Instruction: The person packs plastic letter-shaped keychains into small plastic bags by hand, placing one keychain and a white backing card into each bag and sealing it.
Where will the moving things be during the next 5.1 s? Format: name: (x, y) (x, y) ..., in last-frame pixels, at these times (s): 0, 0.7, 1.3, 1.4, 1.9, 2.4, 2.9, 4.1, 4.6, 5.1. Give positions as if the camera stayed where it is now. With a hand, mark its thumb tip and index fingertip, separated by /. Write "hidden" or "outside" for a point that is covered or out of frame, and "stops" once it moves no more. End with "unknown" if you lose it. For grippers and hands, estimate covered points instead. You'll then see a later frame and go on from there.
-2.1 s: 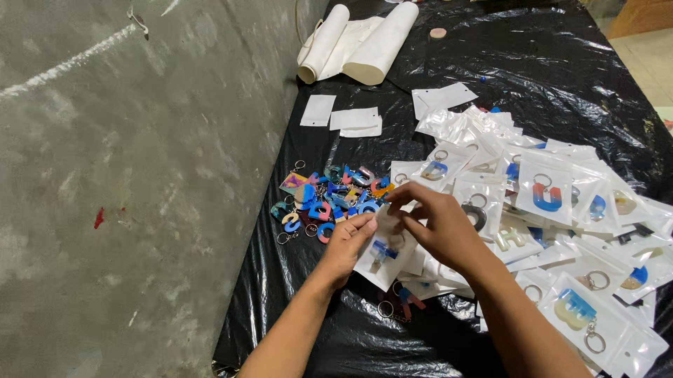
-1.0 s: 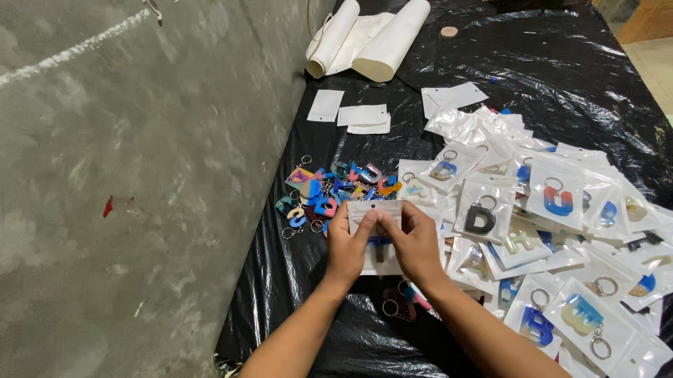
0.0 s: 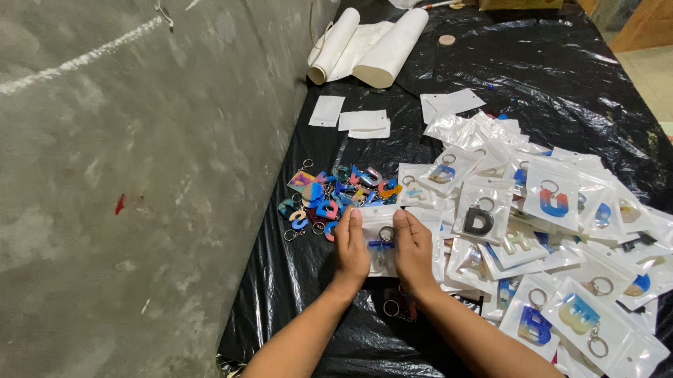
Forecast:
plastic bag with blue and grey T keychain: (380, 244) (390, 238) (523, 199) (512, 208) stops
bunch of empty white plastic bags: (456, 130) (456, 130) (456, 130) (456, 130) (456, 130) (442, 139) (401, 165) (373, 192) stops
small bunch of empty white plastic bags: hidden hidden hidden hidden hidden (505, 112) (505, 112) (468, 93) (396, 121) (380, 171)
left hand: (359, 212)/(371, 229) (344, 209)/(361, 218) (334, 203)/(356, 216) (335, 202)/(357, 215) (335, 202)/(356, 215) (339, 202)/(359, 213) (340, 201)/(359, 213) (330, 204)/(351, 216) (341, 203)/(359, 205) (356, 194)/(368, 188)
right hand: (400, 207)/(386, 233) (390, 236)/(402, 193) (525, 178)/(530, 173) (524, 152)/(526, 152) (490, 129)/(518, 119) (486, 128)/(493, 117) (430, 149)/(439, 135) (464, 106)/(465, 83) (388, 145)/(397, 117) (432, 104)/(442, 87)

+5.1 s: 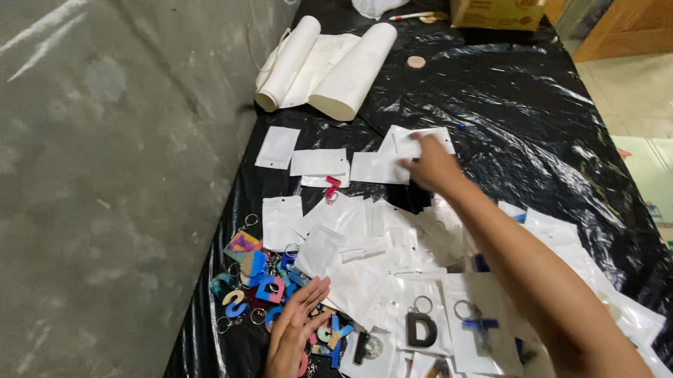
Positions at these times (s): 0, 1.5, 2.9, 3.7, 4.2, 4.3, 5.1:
small bunch of empty white plastic bags: (331, 262) (331, 262) (259, 280) (216, 357) stops
few flat white plastic bags: (410, 147) (348, 184) stops
red letter keychain: (332, 187) (303, 217) hidden hidden hidden hidden hidden
small white plastic zip bag: hidden hidden (344, 236) outside (340, 374) (343, 377) outside
left hand: (298, 306)/(318, 278) (282, 337)/(313, 318) (271, 291)/(251, 261) outside/(339, 348) outside/(344, 348) outside/(346, 352) (347, 370)/(357, 371)
right hand: (397, 161)/(409, 139) (304, 221)/(300, 221) (372, 255)/(358, 246) (356, 364)/(360, 320) (359, 357)/(361, 344) (360, 357)/(361, 351) outside

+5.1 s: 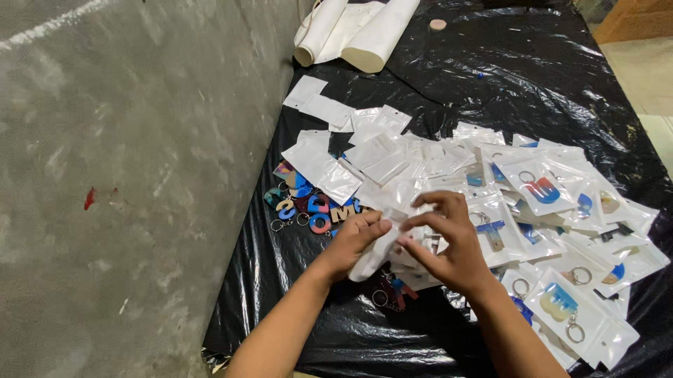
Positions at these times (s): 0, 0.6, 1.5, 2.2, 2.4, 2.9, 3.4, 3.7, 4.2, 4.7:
small white plastic zip bag: (376, 248) (379, 238) (334, 191) (338, 191) (337, 193) (339, 194) (336, 193) (340, 197) (344, 199) (386, 227)
left hand: (393, 223)/(400, 229) (392, 233)/(390, 218) (349, 204)/(333, 170) (356, 205)/(335, 165) (355, 205)/(334, 165) (357, 206)/(336, 166) (355, 205)/(335, 165) (360, 207)/(340, 166) (363, 210)/(343, 169) (399, 246)/(392, 199)
right hand: (399, 239)/(405, 229) (396, 239)/(408, 242) (374, 252)/(366, 231) (373, 257)/(362, 236) (368, 258)/(360, 241) (353, 238)/(350, 228) (360, 232)/(361, 226) (368, 236)/(362, 227) (358, 234)/(356, 227) (436, 214)/(437, 200)

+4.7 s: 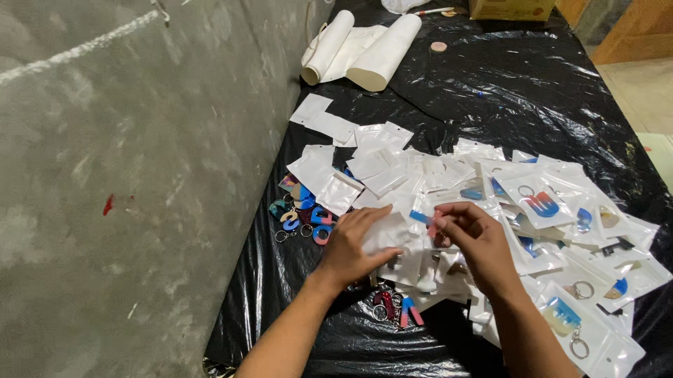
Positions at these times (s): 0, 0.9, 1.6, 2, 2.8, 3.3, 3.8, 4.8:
small white plastic zip bag: (387, 235) (394, 239) (402, 250) (403, 251) (407, 248) (413, 246) (405, 240) (405, 237)
pink and blue T keychain: (426, 222) (389, 242) (387, 253) (386, 254) (403, 255) (409, 253) (401, 248) (403, 252)
left hand: (400, 254)/(393, 207) (404, 260)/(401, 214) (412, 272)/(413, 221) (408, 269)/(409, 220) (410, 246)/(402, 235) (404, 241)/(394, 236) (398, 236)/(385, 229) (393, 239)/(380, 223)
right hand: (436, 222)/(437, 209) (420, 245)/(409, 226) (413, 245)/(421, 222) (423, 238)/(417, 227) (414, 236)/(431, 221) (429, 230)/(431, 235) (411, 235)/(421, 253) (404, 239)/(409, 243)

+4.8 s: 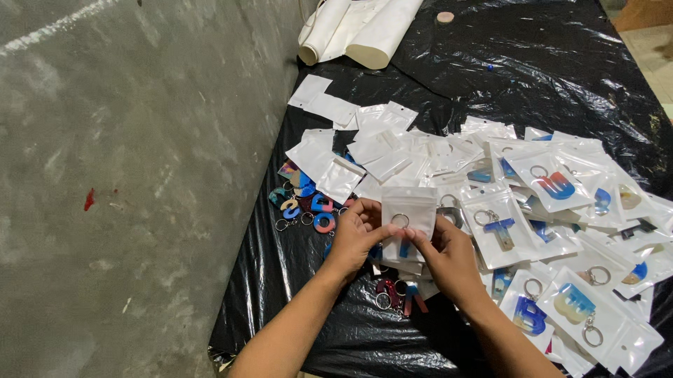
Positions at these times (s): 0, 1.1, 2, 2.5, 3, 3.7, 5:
small white plastic zip bag: (406, 226) (405, 259) (521, 178) (528, 185) (533, 190) stops
pink and blue T keychain: (405, 240) (404, 276) (509, 192) (518, 193) (529, 194) stops
small white plastic zip bag: hidden (390, 198) (390, 198) (391, 201) (389, 229) (383, 251) (353, 207)
blue Y keychain: hidden hidden (373, 260) hidden hidden hidden (403, 221)
left hand: (395, 227)/(382, 210) (400, 233)/(407, 227) (333, 196)/(353, 194) (380, 230)/(390, 203) (386, 214)/(383, 212) (391, 240)/(419, 221) (380, 222)/(357, 173)
right hand: (406, 227)/(412, 231) (412, 232)/(413, 227) (526, 182)/(535, 165) (510, 190)/(525, 170) (414, 222)/(417, 210) (419, 230)/(415, 209) (420, 221)/(414, 216)

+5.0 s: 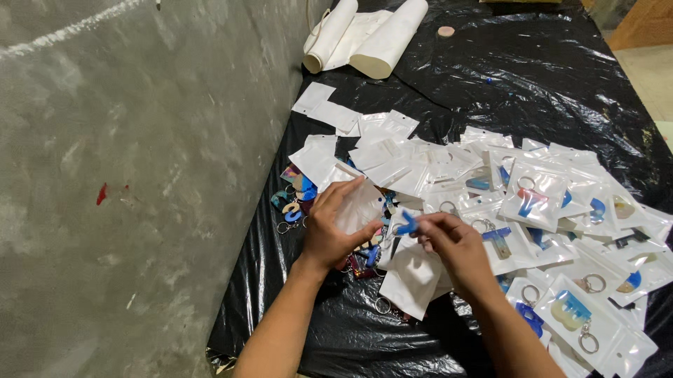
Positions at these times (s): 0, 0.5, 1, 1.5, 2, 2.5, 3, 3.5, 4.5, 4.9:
small white plastic zip bag: (359, 209) (389, 232) (392, 233) (399, 239) (398, 238) (397, 236) (399, 243) stops
blue Y keychain: (406, 225) (449, 244) (429, 232) (409, 239) (393, 240) (392, 236) (386, 247) (382, 248) (403, 258) (402, 264)
left hand: (385, 225)/(363, 177) (412, 256)/(399, 204) (411, 257)/(403, 206) (418, 269)/(416, 213) (414, 266)/(406, 208) (414, 261)/(405, 207) (412, 264)/(414, 215) (414, 265)/(413, 213) (396, 225)/(403, 219) (396, 235)/(398, 225)
right hand: (423, 225)/(416, 220) (451, 208)/(437, 215) (436, 238)/(428, 222) (414, 239)/(438, 215) (435, 224)/(436, 202) (412, 240)/(415, 232) (409, 242)/(400, 245) (423, 242)/(409, 245) (415, 228)/(406, 235) (410, 235)/(405, 225)

